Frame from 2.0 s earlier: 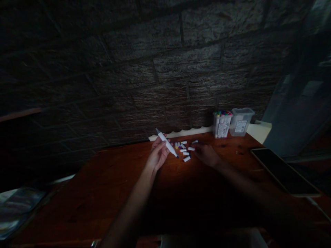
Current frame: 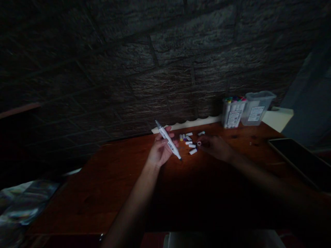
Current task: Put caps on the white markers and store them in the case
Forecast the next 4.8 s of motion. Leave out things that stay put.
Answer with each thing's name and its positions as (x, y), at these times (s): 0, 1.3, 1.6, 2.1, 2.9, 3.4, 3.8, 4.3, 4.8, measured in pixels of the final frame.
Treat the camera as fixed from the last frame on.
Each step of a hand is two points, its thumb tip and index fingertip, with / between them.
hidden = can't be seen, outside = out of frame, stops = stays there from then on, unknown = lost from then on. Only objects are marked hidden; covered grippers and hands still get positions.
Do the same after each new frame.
white marker with blue ends: (169, 141) (184, 143) (186, 146) (188, 148) (162, 141) (163, 140) (176, 134) (189, 141) (177, 142)
white cap with blue end: (199, 144) (199, 130) (203, 129) (197, 134) (151, 134) (149, 135) (164, 133) hidden hidden
white cap with blue end: hidden hidden hidden hidden (201, 137) (183, 145) (190, 136) hidden hidden
left hand: (167, 137)/(166, 123) (188, 145)/(187, 136) (190, 147)/(190, 138) (194, 152)/(195, 145) (146, 127)/(160, 142) (142, 131)/(158, 142) (164, 129)/(170, 131) (192, 143)/(192, 150) (166, 130)/(176, 148)
right hand: (200, 145)/(197, 145) (203, 131)/(198, 131) (202, 133)/(200, 129) (199, 135)/(197, 130) (202, 136)/(198, 136) (187, 148)/(183, 146) (196, 138)/(195, 135) (200, 134)/(197, 131) (211, 121)/(204, 124)

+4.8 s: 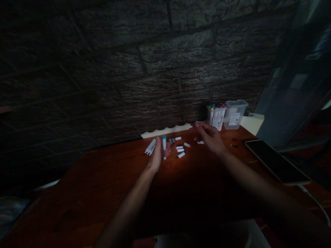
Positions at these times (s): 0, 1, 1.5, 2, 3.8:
white marker with blue ends: (164, 147) (176, 150) (175, 151) (179, 144) hidden
left hand: (154, 135)/(164, 152) (178, 152)/(178, 153) (179, 151)/(176, 156) (178, 149)/(179, 149) (173, 147)/(176, 146)
right hand: (195, 126)/(190, 128) (183, 144)/(180, 143) (180, 150)/(177, 147) (190, 134)/(188, 136) (237, 103)/(235, 105)

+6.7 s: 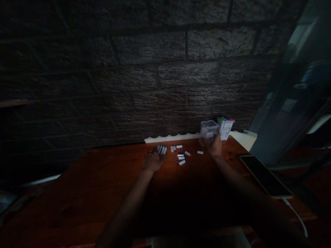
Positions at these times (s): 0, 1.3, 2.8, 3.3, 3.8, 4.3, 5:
white marker with purple ends: hidden (164, 142) (170, 159) (139, 141) (152, 145) (174, 164) (173, 161)
white cap with purple end: hidden hidden hidden (155, 184) (184, 162) (185, 146) (184, 150)
left hand: (166, 154)/(161, 151) (165, 145)/(164, 142) (172, 157)/(173, 155) (140, 140)/(141, 142) (155, 144)/(155, 143) (178, 166)/(181, 163) (177, 163)/(179, 164)

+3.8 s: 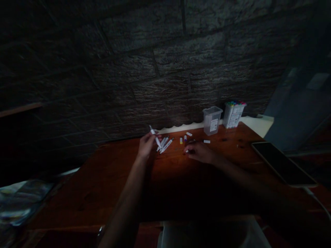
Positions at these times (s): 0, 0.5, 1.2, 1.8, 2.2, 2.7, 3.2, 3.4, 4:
white marker with purple ends: (155, 136) (178, 154) (176, 151) (177, 147) (165, 142) (159, 139) (165, 135) (166, 135) (174, 137)
white cap with purple end: (189, 152) (189, 135) (187, 140) (187, 140) (165, 137) (150, 131) (154, 133) (155, 133) (163, 135)
left hand: (158, 135)/(158, 134) (182, 156)/(185, 152) (180, 153)/(183, 154) (180, 151)/(182, 153) (161, 130)/(168, 147) (146, 127)/(157, 137) (162, 129)/(167, 135) (163, 130)/(168, 136) (173, 134)/(175, 140)
right hand: (186, 154)/(183, 153) (190, 136)/(190, 131) (188, 143)/(184, 138) (190, 140)/(186, 137) (192, 134)/(188, 130) (186, 141)/(186, 142) (192, 141)/(190, 140) (189, 139)/(188, 136) (185, 142)/(186, 139)

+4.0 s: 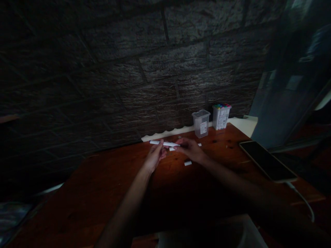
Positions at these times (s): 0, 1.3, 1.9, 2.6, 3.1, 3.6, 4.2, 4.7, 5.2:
white marker with purple ends: (164, 143) (179, 134) (180, 133) (197, 119) (204, 120) (202, 124) hidden hidden hidden
white cap with purple end: (153, 142) (174, 128) (176, 128) (197, 110) hidden hidden hidden hidden hidden
white marker with yellow ends: hidden hidden hidden hidden hidden hidden (156, 148) (157, 148) (157, 136)
white cap with yellow end: (172, 146) (172, 146) (172, 146) (172, 146) (172, 146) (172, 146) (172, 146) (171, 144) (182, 139)
left hand: (163, 140)/(165, 146) (169, 146)/(171, 146) (166, 146)/(167, 148) (164, 146)/(165, 147) (164, 146)/(164, 147) (162, 147)/(164, 147) (155, 151)/(156, 151) (158, 152)/(158, 153) (158, 143)/(159, 139)
right hand: (175, 148)/(176, 145) (182, 140)/(178, 140) (183, 136)/(180, 139) (197, 123)/(196, 118) (201, 119)/(202, 110) (205, 119)/(206, 109) (186, 149)/(184, 148) (173, 152)/(170, 148) (184, 144)/(182, 140)

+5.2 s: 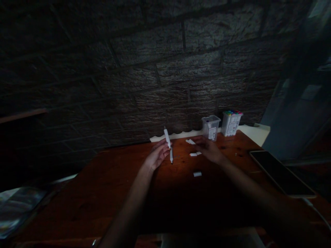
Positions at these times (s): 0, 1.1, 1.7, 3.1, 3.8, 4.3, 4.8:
white marker with yellow ends: (167, 138) (173, 146) (183, 152) (193, 146) (202, 147) (198, 142) (197, 135)
white cap with yellow end: (192, 142) hidden (197, 135) (194, 136) (205, 136) (209, 137) (204, 145)
left hand: (168, 145)/(169, 140) (176, 152)/(176, 150) (181, 160)/(184, 156) (185, 155)/(184, 152) (180, 151)/(181, 152) (187, 161)/(189, 156) (190, 170)/(192, 168)
right hand: (193, 147)/(191, 143) (189, 143)/(187, 142) (195, 139)/(196, 133) (191, 143)/(190, 142) (204, 133)/(199, 141) (200, 134)/(201, 138) (198, 139)/(198, 134)

